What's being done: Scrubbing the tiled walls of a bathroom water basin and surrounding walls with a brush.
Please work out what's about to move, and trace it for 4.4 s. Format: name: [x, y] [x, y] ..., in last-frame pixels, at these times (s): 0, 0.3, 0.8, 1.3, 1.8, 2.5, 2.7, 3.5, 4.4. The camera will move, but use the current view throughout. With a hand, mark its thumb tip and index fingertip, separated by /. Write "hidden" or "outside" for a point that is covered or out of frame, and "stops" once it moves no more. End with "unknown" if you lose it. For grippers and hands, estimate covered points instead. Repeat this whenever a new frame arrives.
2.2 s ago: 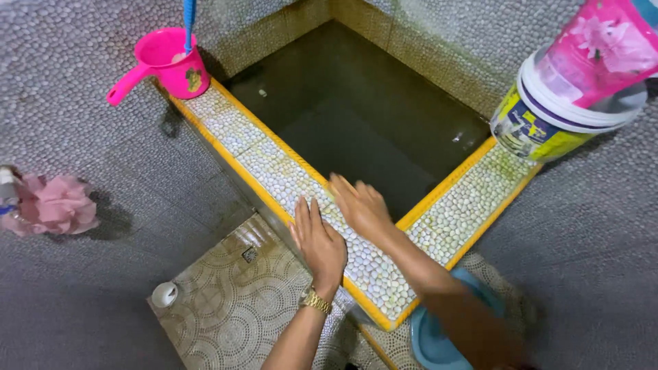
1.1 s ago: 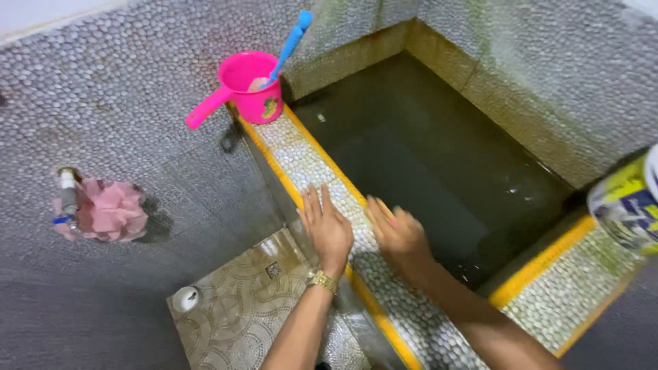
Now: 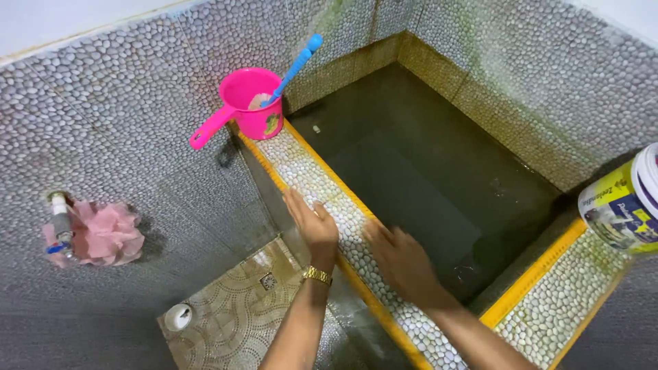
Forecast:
wooden scrub brush: [382, 227] [380, 226] hidden hidden hidden [583, 248] [520, 289] [653, 285] [555, 347]
left hand: [319, 205]/[296, 188] [306, 204]/[282, 192] [317, 237]/[300, 220] [310, 229]/[299, 211] [346, 265]/[326, 242] [519, 346]/[504, 307] [533, 354]/[518, 316] outside/[511, 328] [483, 337]/[462, 302]
right hand: [376, 253]/[368, 229] [375, 246]/[365, 225] [282, 206]/[275, 185] [287, 196]/[279, 177] [383, 305]/[378, 282] [559, 247]/[563, 228] [530, 292]/[517, 284] [632, 288]/[618, 286] [541, 363]/[573, 326]

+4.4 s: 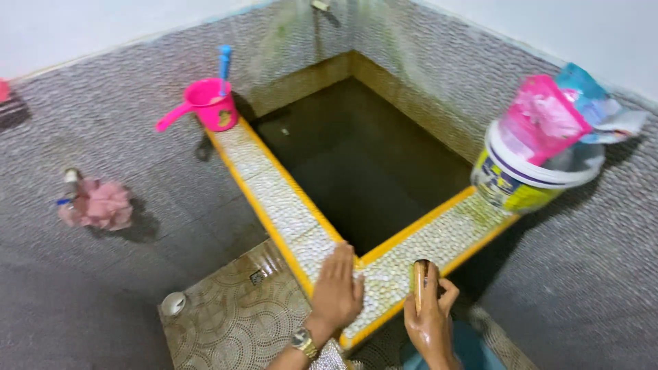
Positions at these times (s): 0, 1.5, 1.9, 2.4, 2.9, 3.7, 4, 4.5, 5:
wooden scrub brush: [421, 283] [269, 229] [238, 222] [237, 159] [242, 172] [343, 266] [333, 249] [331, 268] [350, 281]
left hand: [361, 275]/[346, 247] [266, 248]/[269, 243] [243, 227]/[243, 223] [243, 170]/[235, 156] [246, 181]/[233, 165] [336, 270]/[328, 246] [338, 266]/[322, 242] [330, 277]/[319, 258] [350, 274]/[349, 265]
right hand: [410, 297]/[435, 265] [259, 227]/[281, 215] [234, 239]/[235, 227] [305, 266]/[317, 260] [290, 273]/[296, 262] [333, 313]/[346, 318] [344, 320]/[359, 327] [335, 282]/[343, 270] [348, 288]/[356, 282]

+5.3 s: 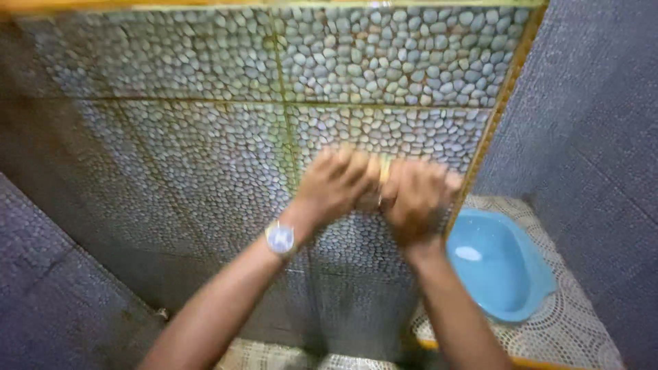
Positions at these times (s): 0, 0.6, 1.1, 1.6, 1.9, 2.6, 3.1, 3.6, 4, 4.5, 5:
wooden scrub brush: [382, 177] [331, 136] [293, 106] [264, 87] [306, 208] [328, 194] [323, 84] [338, 133] [330, 224] [322, 199] [328, 229]
left hand: [368, 180]/[374, 157] [318, 117]/[315, 115] [267, 67]/[266, 68] [273, 120]/[240, 48] [284, 206]/[289, 197] [316, 202]/[316, 183] [310, 161]/[287, 115] [278, 123]/[274, 85] [267, 128]/[266, 87] [262, 121]/[261, 82] [266, 127]/[263, 87]
right hand: [392, 176]/[403, 164] [343, 114]/[352, 121] [264, 114]/[296, 79] [280, 115]/[271, 62] [313, 215]/[301, 203] [315, 206]/[327, 184] [312, 93]/[328, 47] [323, 139]/[335, 107] [319, 234]/[351, 216] [316, 211]/[332, 198] [328, 230]/[342, 223]

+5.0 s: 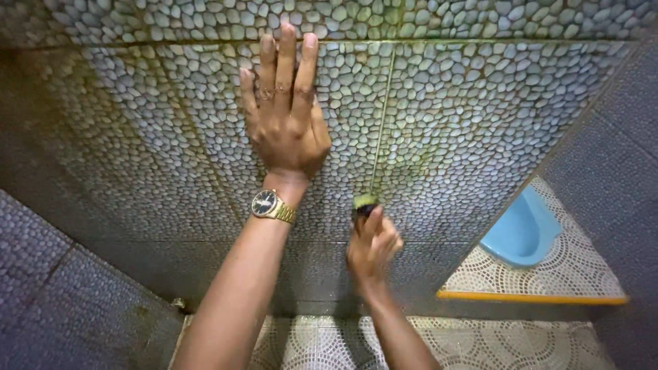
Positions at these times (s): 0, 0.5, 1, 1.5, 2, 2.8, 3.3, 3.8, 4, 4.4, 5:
wooden scrub brush: [365, 213] [373, 198] [403, 182] [469, 116] [412, 181] [360, 240] [369, 231] [365, 197] [363, 177] [321, 212] [316, 161]
left hand: [302, 95]/[306, 41] [301, 97]/[302, 40] [304, 99]/[304, 44] [316, 90]/[311, 36] [300, 94]/[286, 42] [294, 126]/[289, 91] [290, 129]/[284, 92] [294, 147]/[287, 110] [290, 153]/[287, 120] [267, 164]/[265, 130] [274, 160]/[273, 125]
right hand: [360, 214]/[387, 205] [362, 208]/[391, 200] [386, 193]/[420, 178] [445, 138]/[486, 124] [549, 73]/[595, 39] [355, 240]/[365, 232] [357, 237]/[380, 231] [483, 80]/[523, 55] [373, 183]/[376, 168] [324, 218]/[324, 202] [311, 170]/[328, 156]

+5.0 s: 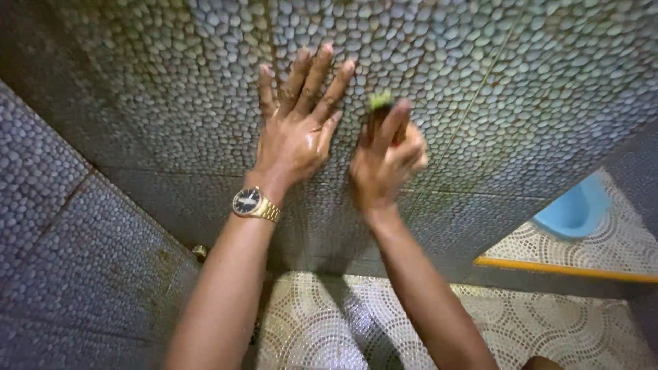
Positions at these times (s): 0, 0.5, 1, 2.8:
wooden scrub brush: [381, 116] [351, 113] [362, 162] hidden
left hand: [337, 110]/[348, 64] [329, 117]/[341, 68] [329, 122]/[338, 77] outside
right hand: [368, 128]/[404, 107] [339, 121]/[371, 107] [354, 169]/[384, 150] [546, 14]/outside

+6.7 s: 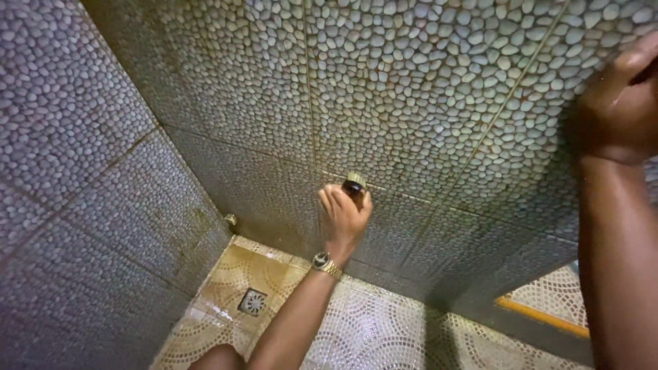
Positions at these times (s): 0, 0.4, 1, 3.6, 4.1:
wooden scrub brush: [354, 189] [395, 166] [403, 221] [378, 196] [322, 219]
left hand: [368, 190]/[344, 185] [411, 177]/[378, 160] [413, 228]/[390, 215] [385, 195]/[398, 195] [338, 213]/[314, 208]

